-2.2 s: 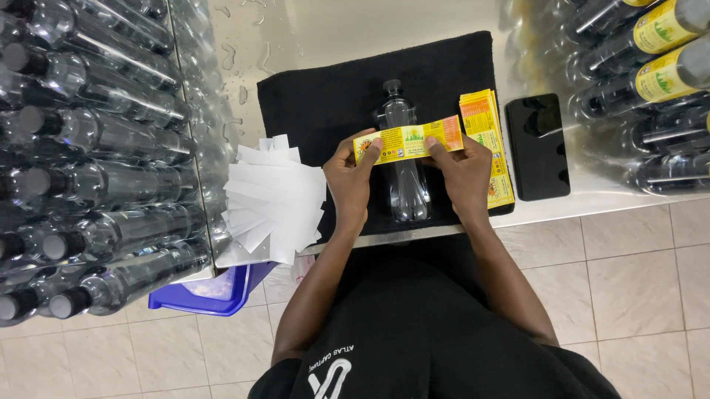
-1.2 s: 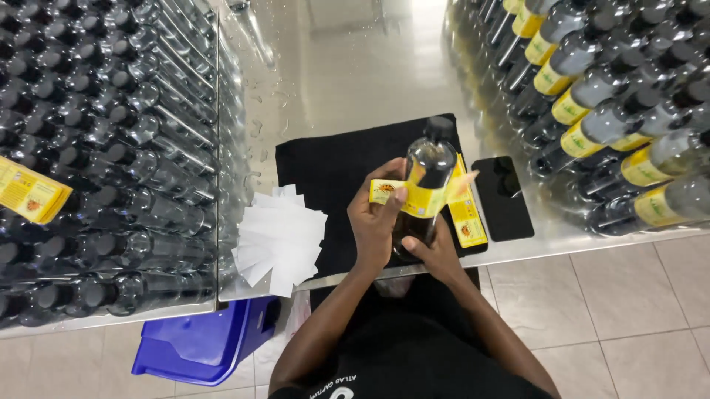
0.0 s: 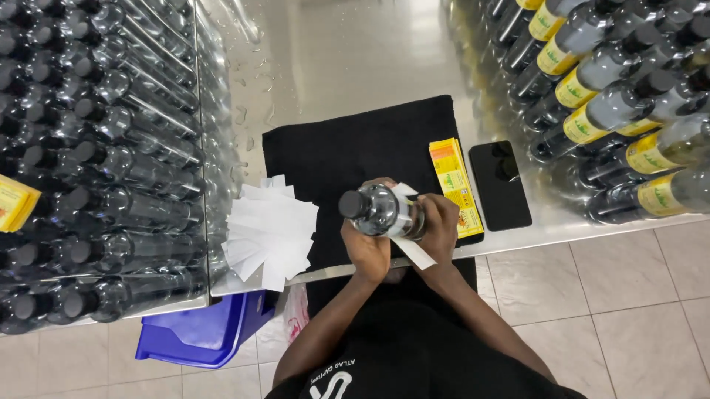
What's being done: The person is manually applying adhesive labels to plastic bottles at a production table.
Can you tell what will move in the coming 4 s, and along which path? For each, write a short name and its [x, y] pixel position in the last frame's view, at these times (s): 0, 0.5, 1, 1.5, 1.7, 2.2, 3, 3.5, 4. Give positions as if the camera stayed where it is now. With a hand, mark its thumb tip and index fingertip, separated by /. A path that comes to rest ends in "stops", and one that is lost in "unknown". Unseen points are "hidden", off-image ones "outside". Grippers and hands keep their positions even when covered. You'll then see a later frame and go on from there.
clear plastic bottle with black cap: [388, 213] [387, 205] [393, 210] [391, 204] [391, 200] [392, 197] [401, 197] [473, 226] [601, 205]
yellow adhesive label: [404, 215] [400, 221] [400, 219] [399, 213] [399, 210] [398, 204] [410, 211] [465, 238] [588, 203]
left hand: [364, 205]/[381, 180] [347, 211]/[368, 157] [415, 218]/[380, 163] [416, 213]/[395, 163] [421, 217]/[399, 170] [426, 214]/[400, 165] [433, 205]/[405, 163] [484, 263]/[469, 200] [477, 275]/[470, 203]
right hand: [397, 217]/[422, 201] [387, 237]/[409, 208] [402, 259]/[390, 225] [393, 255]/[394, 210] [392, 253]/[401, 215] [404, 239]/[416, 205] [405, 240]/[431, 208] [454, 258]/[473, 219] [558, 211]/[600, 201]

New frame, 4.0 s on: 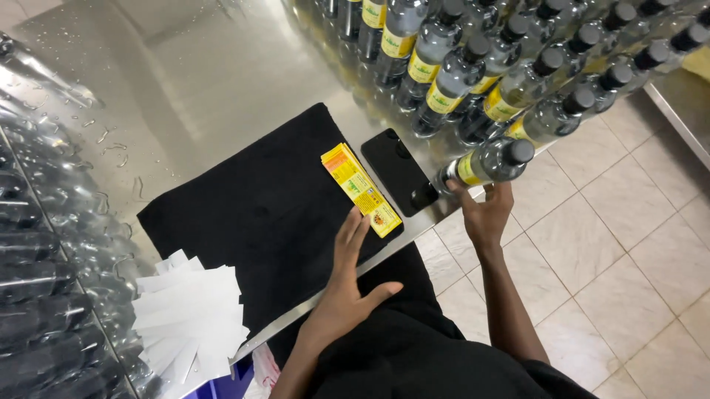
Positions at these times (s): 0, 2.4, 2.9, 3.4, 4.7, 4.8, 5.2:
clear plastic bottle with black cap: [479, 166] hidden [469, 120] stops
yellow adhesive label: [469, 168] hidden [462, 124] stops
clear plastic bottle with black cap: hidden [17, 96] [235, 220] [280, 230] stops
yellow adhesive label: hidden hidden hidden hidden [346, 184] [347, 189] [330, 224]
left hand: [399, 283]/[367, 216] [230, 333]/[255, 308] [241, 317]/[252, 298] [288, 261]/[266, 236] [269, 259]/[249, 240] [267, 261]/[249, 242] [294, 234]/[276, 208]
right hand: [451, 182]/[479, 161] [12, 83]/[20, 66] [226, 232]/[231, 191] [270, 233]/[283, 194] [364, 224]/[357, 210] [367, 223]/[359, 212] [374, 217]/[370, 214]

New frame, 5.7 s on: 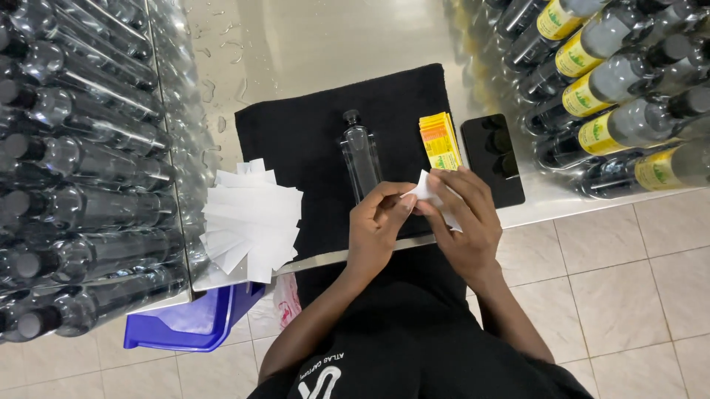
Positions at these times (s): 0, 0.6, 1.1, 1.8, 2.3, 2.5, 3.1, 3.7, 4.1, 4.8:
yellow adhesive label: [436, 197] [437, 218] [416, 205] [421, 206] [417, 213] [407, 213] [451, 187] [359, 196] [380, 218] [380, 198]
white label backing paper: [436, 197] [438, 219] [416, 206] [419, 210] [403, 223] [397, 228] [250, 201] stops
left hand: [413, 197]/[416, 185] [407, 200]/[414, 186] [386, 193]/[391, 176] [395, 207]/[379, 179] [400, 243]/[414, 203] [380, 222]/[403, 211] [195, 205]/[198, 195] [368, 217]/[349, 189] [379, 222]/[355, 175] [353, 210]/[351, 202]
right hand: [418, 201]/[432, 179] [456, 200]/[457, 195] [455, 207]/[455, 206] [464, 196]/[455, 192] [410, 231]/[406, 225] [402, 229]/[400, 224] [488, 195]/[487, 188] [372, 235]/[369, 186] [385, 206]/[393, 196] [400, 199]/[402, 189]

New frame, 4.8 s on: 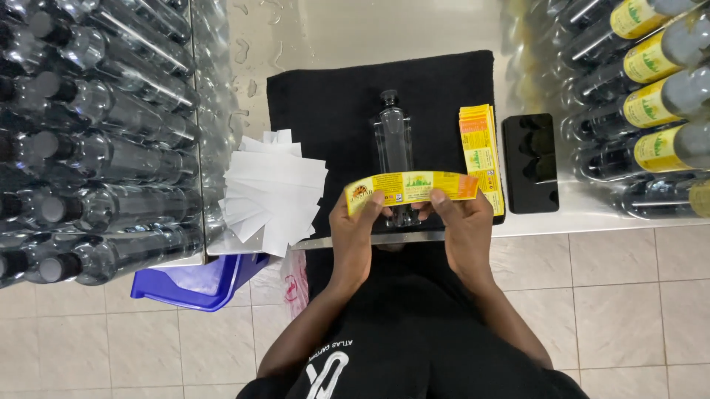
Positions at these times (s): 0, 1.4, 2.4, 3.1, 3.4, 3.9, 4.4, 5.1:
clear plastic bottle with black cap: [396, 160] [396, 160] [396, 160] [396, 160] [393, 160] [428, 180] [457, 188] [399, 216]
yellow adhesive label: [412, 187] [402, 148] [402, 149] [402, 149] [396, 148] [424, 186] [446, 207] [410, 226]
left hand: [383, 197]/[380, 188] [375, 153]/[366, 136] [376, 155]/[367, 137] [382, 155]/[371, 137] [379, 153]/[366, 134] [407, 186]/[396, 137] [413, 205]/[424, 197] [351, 192]/[414, 173]
right hand: [434, 191]/[436, 181] [422, 148]/[426, 141] [423, 150]/[428, 142] [416, 151]/[424, 145] [411, 155]/[419, 150] [415, 215]/[408, 171] [423, 215]/[432, 182] [394, 243]/[418, 198]

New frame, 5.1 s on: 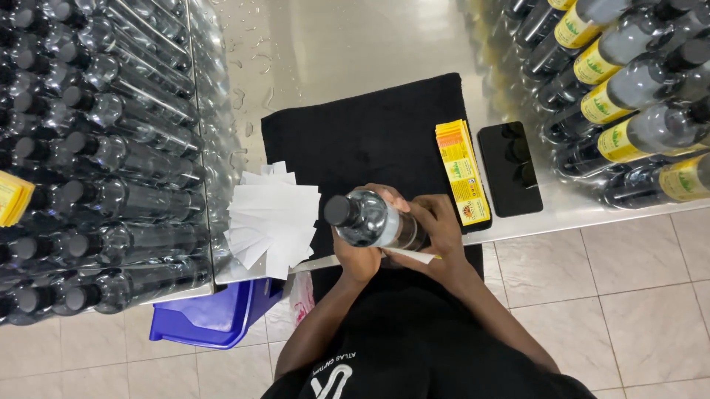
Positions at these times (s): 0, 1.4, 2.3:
clear plastic bottle with black cap: [379, 223] [394, 197] [410, 202]
yellow adhesive label: [394, 233] [401, 209] [417, 210]
left hand: [335, 206]/[392, 184] [431, 224]/[409, 168] [436, 217]/[422, 165]
right hand: [383, 251]/[400, 207] [401, 247]/[419, 221] [412, 241]/[450, 217]

